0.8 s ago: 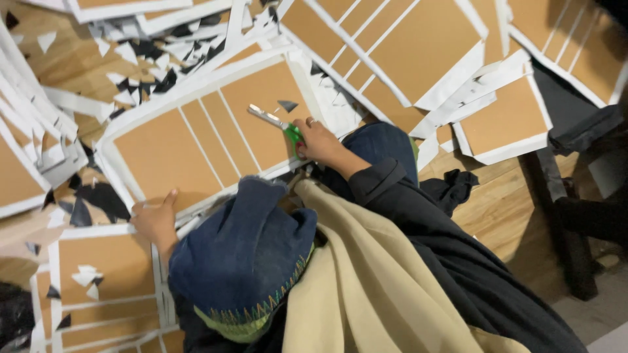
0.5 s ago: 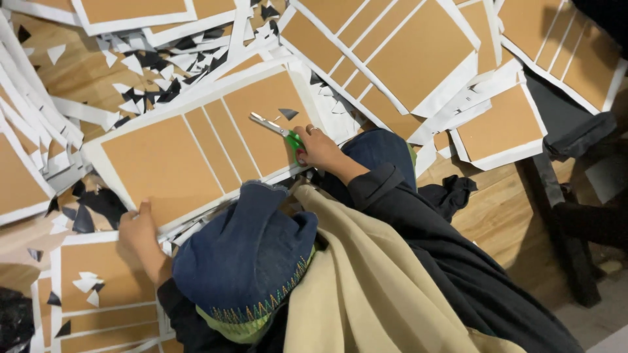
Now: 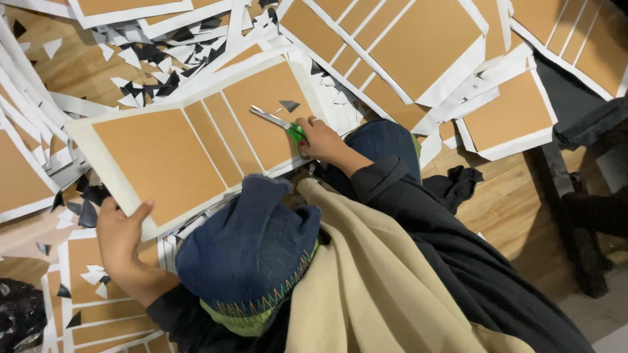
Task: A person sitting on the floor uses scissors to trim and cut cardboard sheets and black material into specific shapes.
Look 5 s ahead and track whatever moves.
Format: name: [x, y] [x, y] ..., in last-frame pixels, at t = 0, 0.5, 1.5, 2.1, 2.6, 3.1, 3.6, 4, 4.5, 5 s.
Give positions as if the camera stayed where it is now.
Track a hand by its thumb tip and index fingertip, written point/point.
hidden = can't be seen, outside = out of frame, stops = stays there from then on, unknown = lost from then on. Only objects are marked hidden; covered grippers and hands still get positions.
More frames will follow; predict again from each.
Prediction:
green-handled scissors: [286, 126] [292, 128] [292, 119] [294, 119] [293, 118] [298, 104] [293, 126] [292, 124] [305, 109] [314, 106]
cardboard book cover with black backing: [211, 140] [214, 138] [214, 137] [220, 135] [228, 129] [214, 141] [213, 141] [212, 141] [220, 142] [240, 133]
left hand: [150, 202]/[134, 202] [161, 187]/[135, 170] [166, 179]/[145, 157] [174, 180]/[126, 162] [182, 183]/[143, 173] [166, 196]/[135, 189] [171, 197]/[143, 191] [172, 196]/[142, 191] [176, 150]/[179, 144] [220, 165]/[199, 159]
right hand: [302, 145]/[297, 126] [308, 149]/[302, 126] [306, 143]/[304, 118] [305, 142]/[304, 114] [305, 142]/[305, 115] [308, 131]/[308, 101] [306, 146]/[303, 121] [306, 144]/[301, 119] [310, 129]/[316, 110] [313, 118]/[319, 105]

